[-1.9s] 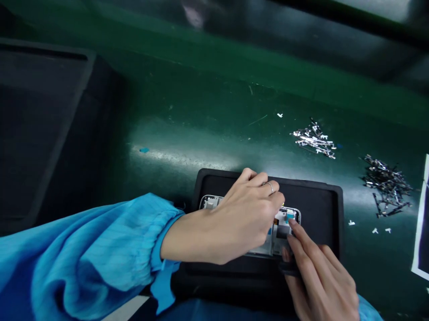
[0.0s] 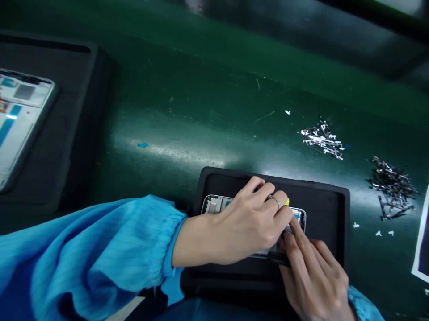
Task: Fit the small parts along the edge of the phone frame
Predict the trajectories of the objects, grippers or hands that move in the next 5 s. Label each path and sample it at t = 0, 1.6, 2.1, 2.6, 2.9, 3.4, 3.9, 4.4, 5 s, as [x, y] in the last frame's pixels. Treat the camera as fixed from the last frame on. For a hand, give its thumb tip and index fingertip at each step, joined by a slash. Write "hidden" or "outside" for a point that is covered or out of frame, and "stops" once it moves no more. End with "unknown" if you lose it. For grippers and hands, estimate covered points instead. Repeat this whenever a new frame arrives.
black tweezers: [279, 259] hidden hidden [271, 247] [275, 251] [276, 258] [281, 265] [286, 264] [280, 258]

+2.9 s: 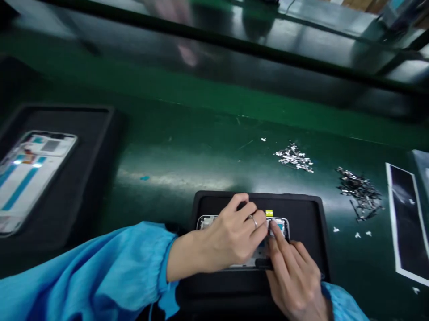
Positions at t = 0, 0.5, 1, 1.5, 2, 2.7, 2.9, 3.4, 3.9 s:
black tweezers: [264, 263] [267, 272] [271, 277] [275, 274] [269, 270] [273, 264] [271, 263] [273, 270] [259, 271]
left hand: [264, 227]/[265, 225] [256, 220]/[257, 225] [254, 223]/[258, 225] [259, 220]/[262, 222] [258, 218]/[260, 224] [258, 218]/[257, 226] [250, 219]/[256, 222] [242, 221]/[244, 225] [238, 217]/[234, 225]
right hand: [275, 259]/[267, 240] [275, 266]/[267, 245] [277, 267]/[268, 247] [282, 265]/[270, 244] [274, 260]/[270, 243] [280, 260]/[269, 242] [278, 257]/[268, 239] [277, 259]/[267, 243] [267, 261]/[256, 242]

